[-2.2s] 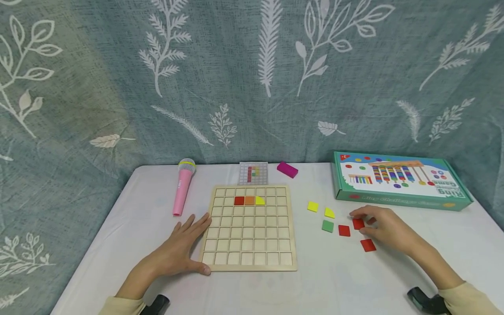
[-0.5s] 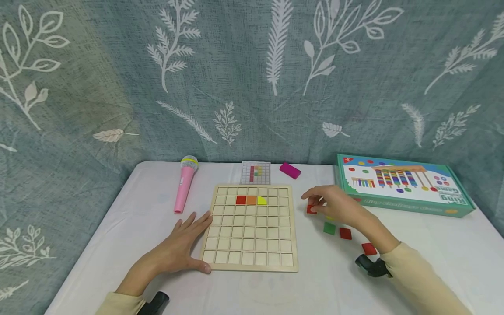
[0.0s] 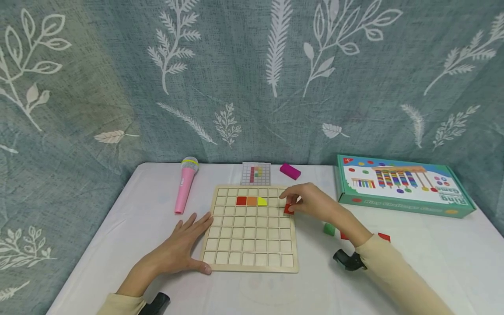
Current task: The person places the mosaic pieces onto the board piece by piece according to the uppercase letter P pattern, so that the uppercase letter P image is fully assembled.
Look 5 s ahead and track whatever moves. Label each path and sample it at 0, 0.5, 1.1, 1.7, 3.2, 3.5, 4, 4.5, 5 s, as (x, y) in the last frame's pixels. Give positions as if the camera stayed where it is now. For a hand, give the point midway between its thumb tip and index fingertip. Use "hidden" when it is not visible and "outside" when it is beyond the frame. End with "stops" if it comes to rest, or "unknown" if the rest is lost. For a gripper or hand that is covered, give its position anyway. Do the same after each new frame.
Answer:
red square tile: (289, 209) (263, 210) (241, 207) stops
right hand: (274, 202) (248, 203) (228, 200) (228, 203) (244, 207) (255, 213) (279, 217) (304, 217) (328, 225)

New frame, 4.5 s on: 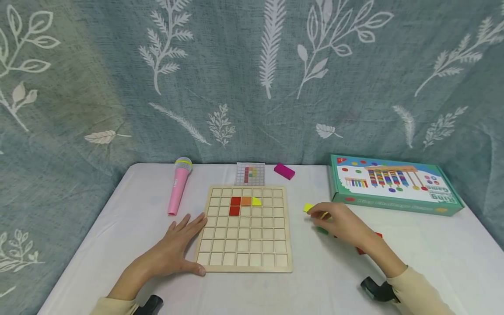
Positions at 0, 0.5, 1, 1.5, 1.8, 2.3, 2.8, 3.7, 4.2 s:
red square tile: (339, 233) (339, 233) (339, 233) (329, 226) (316, 222) (289, 214) (266, 212) (233, 220) (233, 220)
right hand: (299, 217) (323, 224) (323, 223) (317, 217) (302, 213) (278, 204) (253, 204) (221, 210) (220, 213)

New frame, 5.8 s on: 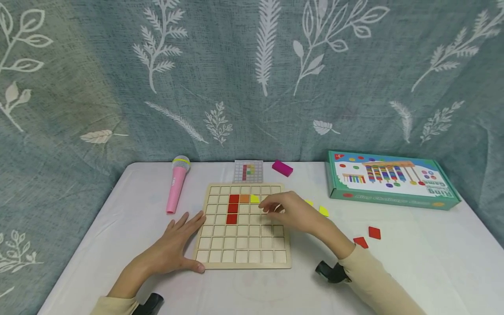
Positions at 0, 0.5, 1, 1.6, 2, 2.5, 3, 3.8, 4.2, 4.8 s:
red square tile: (361, 242) (361, 242) (361, 242) (361, 242) (360, 241) (356, 243) (332, 238) (283, 226) (256, 226) (232, 230)
right hand: (253, 211) (288, 208) (316, 222) (338, 237) (338, 238) (333, 233) (311, 229) (265, 217) (239, 217) (216, 221)

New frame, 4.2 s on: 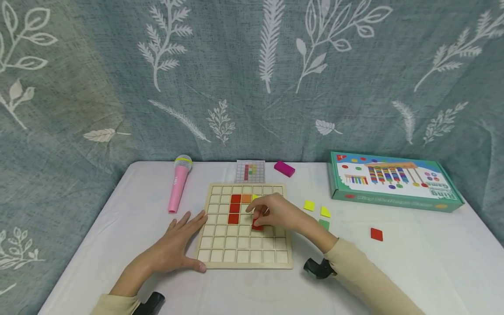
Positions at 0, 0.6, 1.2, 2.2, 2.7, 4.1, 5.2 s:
red square tile: (257, 225) (234, 229) stops
right hand: (241, 216) (217, 220) (216, 222) (227, 219) (253, 212) (344, 218) (353, 228)

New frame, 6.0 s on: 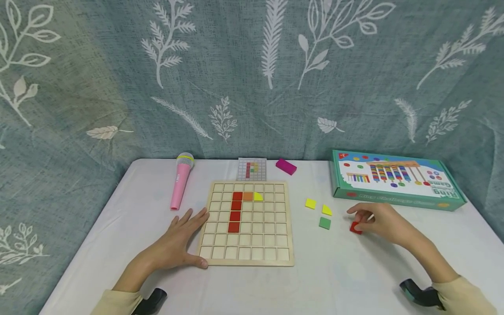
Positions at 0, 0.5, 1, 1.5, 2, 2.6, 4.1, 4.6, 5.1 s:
red square tile: (356, 227) (335, 221) (311, 222) (285, 226) (260, 231) (234, 239) stops
right hand: (338, 219) (320, 213) (296, 213) (270, 218) (244, 224) (219, 230) (249, 225) (274, 219) (297, 215)

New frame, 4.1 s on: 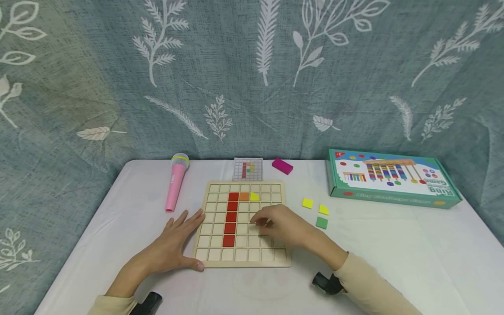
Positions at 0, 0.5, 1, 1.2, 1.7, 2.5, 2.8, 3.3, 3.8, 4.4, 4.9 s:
green square tile: (321, 223) (321, 223) (321, 223) (321, 223) (321, 223) (314, 226) (302, 224) (282, 223) (267, 222) (253, 221) (243, 216)
right hand: (245, 226) (270, 219) (294, 215) (303, 215) (308, 221) (300, 218) (289, 215) (270, 216) (254, 215) (238, 211) (231, 208)

